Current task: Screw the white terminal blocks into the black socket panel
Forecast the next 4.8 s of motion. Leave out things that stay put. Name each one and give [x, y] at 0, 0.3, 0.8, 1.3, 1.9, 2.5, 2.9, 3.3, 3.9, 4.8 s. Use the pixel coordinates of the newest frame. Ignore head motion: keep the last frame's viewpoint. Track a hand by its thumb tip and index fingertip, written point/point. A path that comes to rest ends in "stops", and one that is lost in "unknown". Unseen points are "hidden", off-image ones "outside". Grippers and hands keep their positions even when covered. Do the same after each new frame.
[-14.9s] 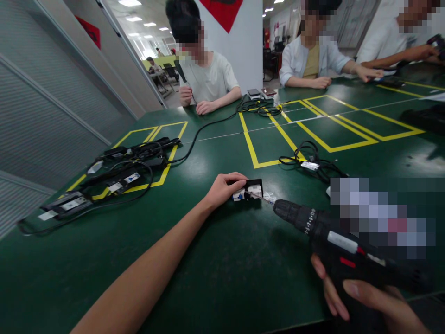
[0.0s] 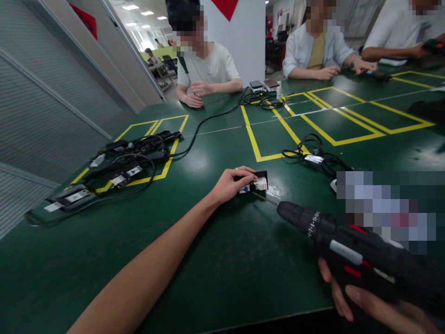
right hand: [343, 278]/[326, 279] [345, 276]/[326, 278] [341, 282]/[325, 280] [342, 278]/[325, 280] [344, 281]/[325, 279] [346, 279]/[327, 274] [344, 280]/[328, 274] [345, 282]/[331, 269] [342, 281]/[324, 279] [345, 281]/[327, 277]

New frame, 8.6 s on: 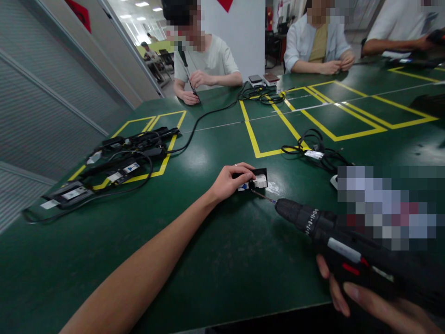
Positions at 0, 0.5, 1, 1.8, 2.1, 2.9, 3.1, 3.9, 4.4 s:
right hand: [347, 279]/[325, 276] [347, 283]/[327, 270] [346, 284]/[327, 273] [346, 285]/[328, 267] [345, 283]/[327, 244] [346, 280]/[327, 255] [347, 286]/[327, 263] [346, 282]/[327, 255] [347, 283]/[328, 264]

